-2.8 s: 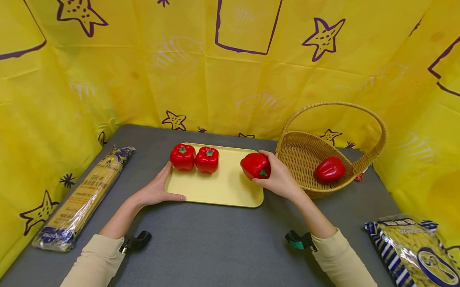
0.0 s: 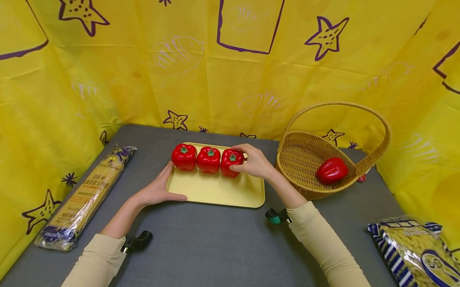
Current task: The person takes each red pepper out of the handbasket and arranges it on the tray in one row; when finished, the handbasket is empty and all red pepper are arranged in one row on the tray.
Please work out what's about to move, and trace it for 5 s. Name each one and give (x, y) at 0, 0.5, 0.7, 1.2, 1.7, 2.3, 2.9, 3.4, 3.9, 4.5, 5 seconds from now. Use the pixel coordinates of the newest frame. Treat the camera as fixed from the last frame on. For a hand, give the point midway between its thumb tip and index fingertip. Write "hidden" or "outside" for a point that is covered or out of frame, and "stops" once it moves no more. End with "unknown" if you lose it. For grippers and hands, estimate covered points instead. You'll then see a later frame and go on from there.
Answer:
red bell pepper: (332, 171) (332, 171) (332, 171) (332, 171) (332, 171) (332, 171) (332, 171) (330, 170) (327, 169) (319, 170) (318, 170)
right hand: (228, 159) (227, 159) (227, 159) (240, 151) (267, 148) (296, 151) (319, 155) (330, 161) (323, 162) (315, 154) (314, 150)

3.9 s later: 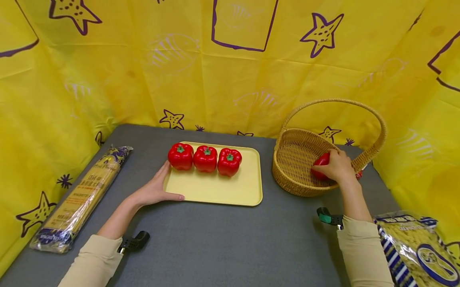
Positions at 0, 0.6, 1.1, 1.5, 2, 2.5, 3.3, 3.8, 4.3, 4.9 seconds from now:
red bell pepper: (323, 167) (315, 168) (315, 168) (315, 169) (315, 169) (310, 163) (302, 154) (297, 153) (291, 152) (277, 152)
right hand: (320, 159) (312, 152) (311, 147) (308, 157) (310, 161) (305, 156) (299, 147) (296, 146) (289, 146) (274, 148)

